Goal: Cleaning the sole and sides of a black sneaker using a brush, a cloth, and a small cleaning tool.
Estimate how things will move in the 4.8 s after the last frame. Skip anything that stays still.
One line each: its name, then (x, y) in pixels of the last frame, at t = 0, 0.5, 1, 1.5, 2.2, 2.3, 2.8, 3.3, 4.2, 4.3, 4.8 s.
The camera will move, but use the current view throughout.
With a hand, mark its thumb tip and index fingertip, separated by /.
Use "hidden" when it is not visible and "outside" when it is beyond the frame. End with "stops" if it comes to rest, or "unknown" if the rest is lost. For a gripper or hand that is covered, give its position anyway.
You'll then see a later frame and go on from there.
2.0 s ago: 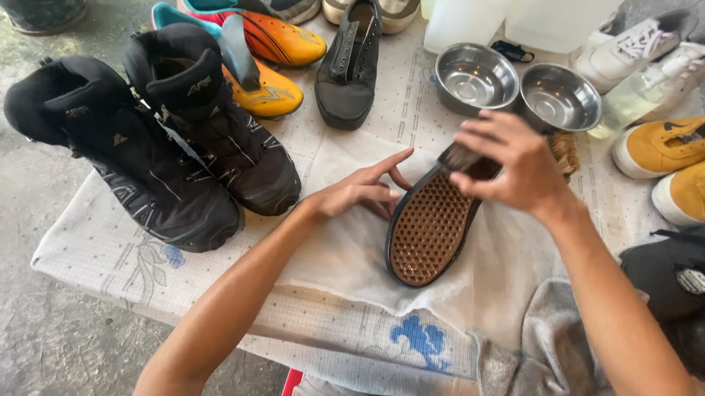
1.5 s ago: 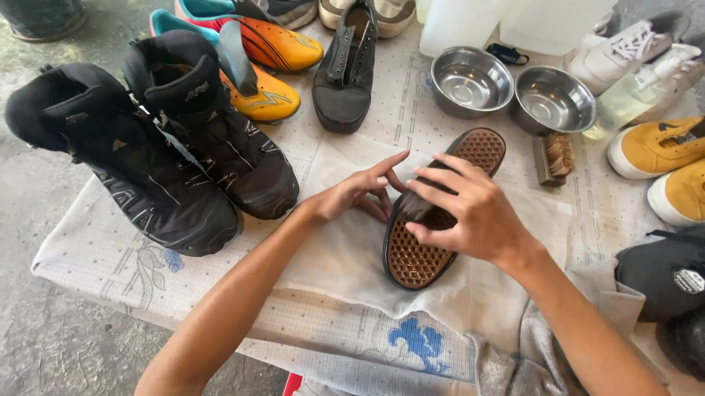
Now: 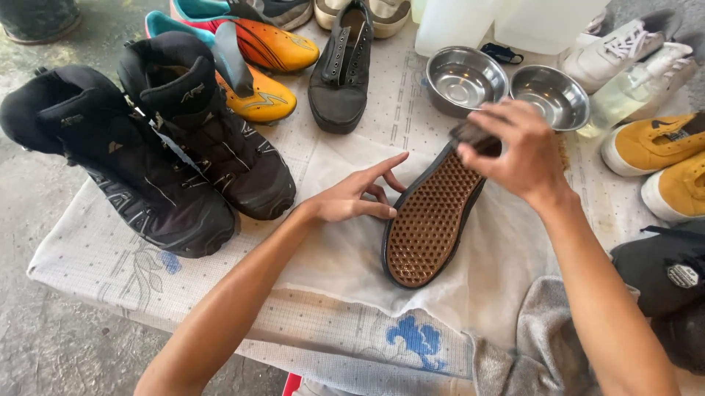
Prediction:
dark scrub brush with white bristles: (475, 134) (497, 149) (472, 198) (462, 219) (464, 217) (464, 217) (464, 217) (463, 216) (447, 216) (442, 226) (427, 253)
grey cleaning rag: (543, 345) (543, 345) (543, 345) (543, 345) (577, 342) (602, 339) (639, 239) (618, 249) stops
left hand: (394, 214)/(407, 154) (397, 213)/(408, 155) (393, 204)/(412, 160) (391, 205)/(411, 166) (393, 201)/(416, 168) (394, 202)/(416, 168) (394, 205)/(417, 169) (396, 208)/(416, 169) (399, 192)/(420, 180) (400, 191)/(420, 181) (399, 182)/(422, 181)
right hand: (461, 147)/(471, 119) (482, 169)/(494, 133) (455, 228)/(461, 188) (451, 259)/(448, 209) outside/(563, 365) outside/(606, 363) (638, 287)/(602, 244) (454, 258)/(458, 197) (438, 260)/(426, 215) (436, 264)/(424, 225) (419, 285)/(410, 248)

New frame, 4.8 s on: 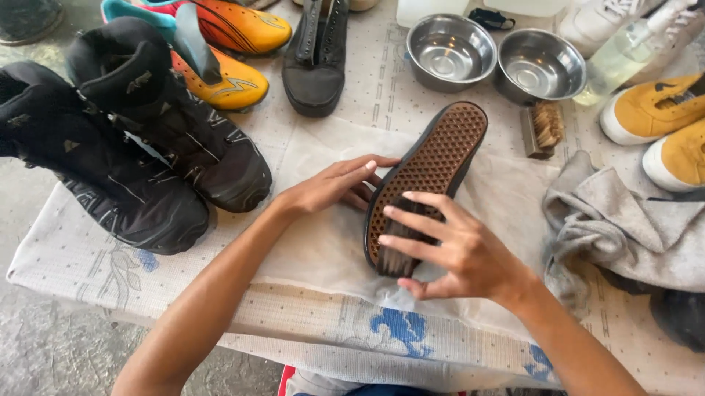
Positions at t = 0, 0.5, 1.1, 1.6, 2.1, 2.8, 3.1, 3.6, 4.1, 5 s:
dark scrub brush with white bristles: (407, 238) (417, 215) (410, 225) (424, 200) (421, 210) (421, 212) (409, 228) (416, 219) (432, 180) (470, 108)
left hand: (373, 164)/(401, 162) (370, 161)/(401, 161) (369, 160)/(402, 161) (367, 159)/(402, 160) (367, 157)/(402, 161) (369, 161)/(403, 160) (376, 195)/(403, 157) (376, 181)/(403, 161) (373, 166)/(403, 160) (364, 145)/(404, 159)
right hand: (397, 271)/(386, 234) (395, 252)/(394, 205) (393, 260)/(390, 211) (401, 242)/(404, 190) (400, 245)/(401, 196) (398, 241)/(402, 193) (396, 265)/(392, 214) (391, 251)/(395, 200) (398, 212)/(411, 161) (446, 132)/(456, 89)

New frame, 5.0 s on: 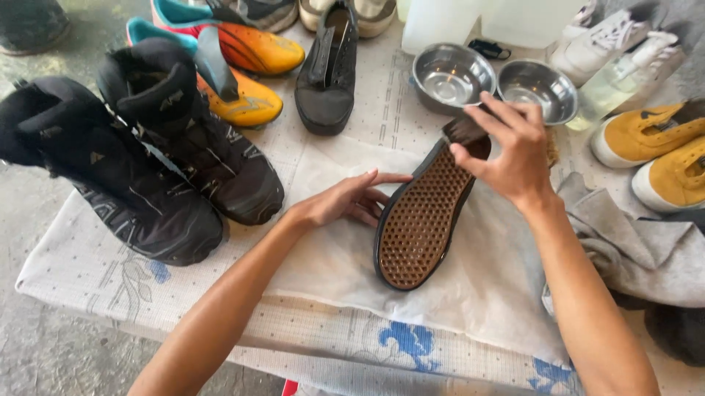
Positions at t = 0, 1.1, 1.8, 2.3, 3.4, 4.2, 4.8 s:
dark scrub brush with white bristles: (470, 130) (465, 182) (459, 203) (542, 135) (442, 75) (452, 83) (452, 83)
grey cleaning rag: (622, 247) (622, 247) (622, 247) (622, 247) (622, 247) (601, 251) (644, 207)
left hand: (374, 163)/(409, 176) (386, 172)/(410, 177) (384, 170)/(408, 177) (382, 172)/(409, 177) (381, 168)/(410, 175) (389, 180)/(411, 178) (436, 107)/(434, 124)
right hand: (449, 151)/(459, 112) (456, 213)/(453, 173) (448, 231)/(449, 189) (593, 141)/(544, 108) (430, 77)/(444, 62) (588, 259)/(610, 251) (702, 184)/outside

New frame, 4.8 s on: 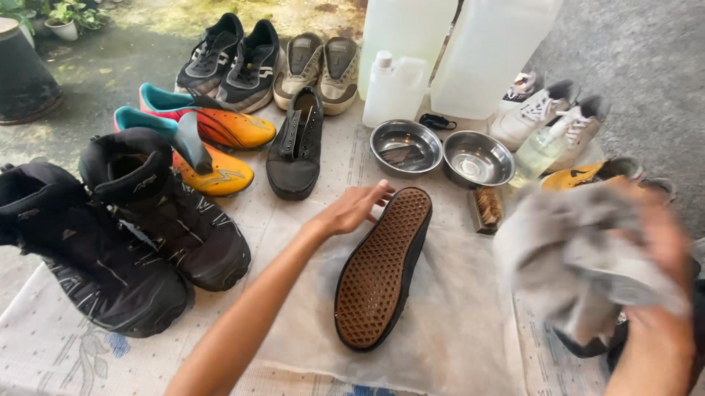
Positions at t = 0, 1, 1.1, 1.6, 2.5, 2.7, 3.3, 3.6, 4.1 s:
grey cleaning rag: (578, 259) (520, 293) (489, 307) (476, 316) (470, 227) (474, 239) (474, 235) stops
left hand: (385, 179)/(390, 190) (387, 188)/(416, 194) (384, 188)/(414, 194) (381, 187)/(413, 193) (386, 188)/(414, 190) (389, 188)/(417, 188) (392, 183)/(416, 192) (393, 187)/(415, 196) (391, 191)/(406, 223)
right hand: (607, 240)/(611, 195) (521, 256)/(555, 244) (516, 301)/(525, 244) (504, 345)/(515, 335) (441, 196)/(455, 176) (430, 203)/(431, 180) (423, 204)/(415, 184) (421, 203)/(410, 187) (414, 213)/(407, 200)

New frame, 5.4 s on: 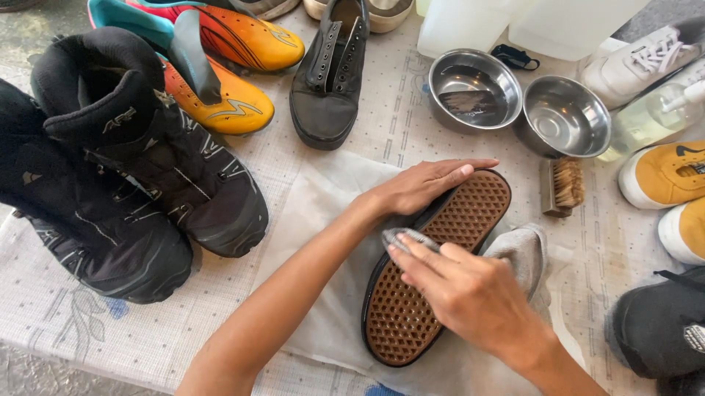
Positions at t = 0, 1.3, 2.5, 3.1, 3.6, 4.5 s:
grey cleaning rag: (490, 262) (542, 228) (506, 292) (552, 280) (522, 261) (512, 350)
left hand: (472, 167)/(498, 163) (468, 164)/(490, 154) (480, 181)/(488, 160) (478, 178)/(489, 161) (480, 173)/(488, 161) (475, 177)/(488, 161)
right hand: (410, 264)/(395, 247) (549, 181)/(538, 158) (431, 318)/(416, 301) (576, 262)/(560, 232) (513, 233)/(509, 203) outside/(418, 373)

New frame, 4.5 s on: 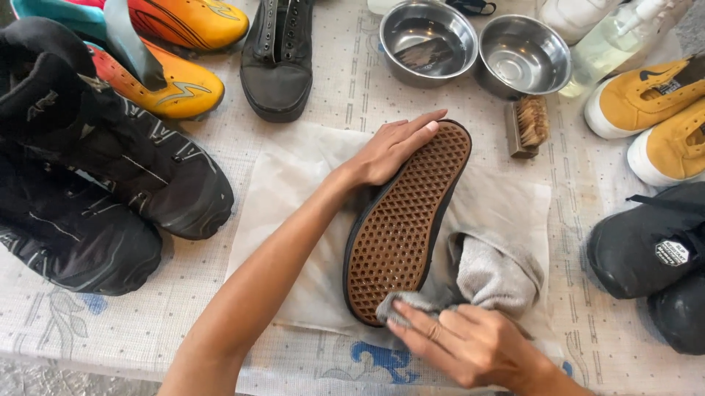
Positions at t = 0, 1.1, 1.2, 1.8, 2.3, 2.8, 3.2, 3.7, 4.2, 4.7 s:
black sneaker with brown waffle sole: (403, 220) (390, 215) (407, 198) (407, 191) (411, 169) (416, 185) (412, 193) stops
grey cleaning rag: (479, 284) (482, 287) (489, 290) (513, 221) (476, 186) (528, 246) (447, 168) (451, 179) (454, 180) (458, 170)
left hand: (431, 124)/(447, 109) (417, 112)/(442, 101) (406, 97)/(433, 80) (331, 106)/(366, 110) (326, 80)/(376, 86) (328, 87)/(371, 80) (323, 88)/(361, 60) (319, 88)/(361, 64) stops
right hand: (416, 342)/(393, 320) (421, 332)/(406, 317) (465, 320)/(445, 315) (469, 198)/(456, 166) (409, 189)/(363, 171) (498, 275)/(444, 248) (369, 141)/(357, 114) (398, 150)/(387, 128) (396, 133)/(384, 124) (412, 134)/(398, 124)

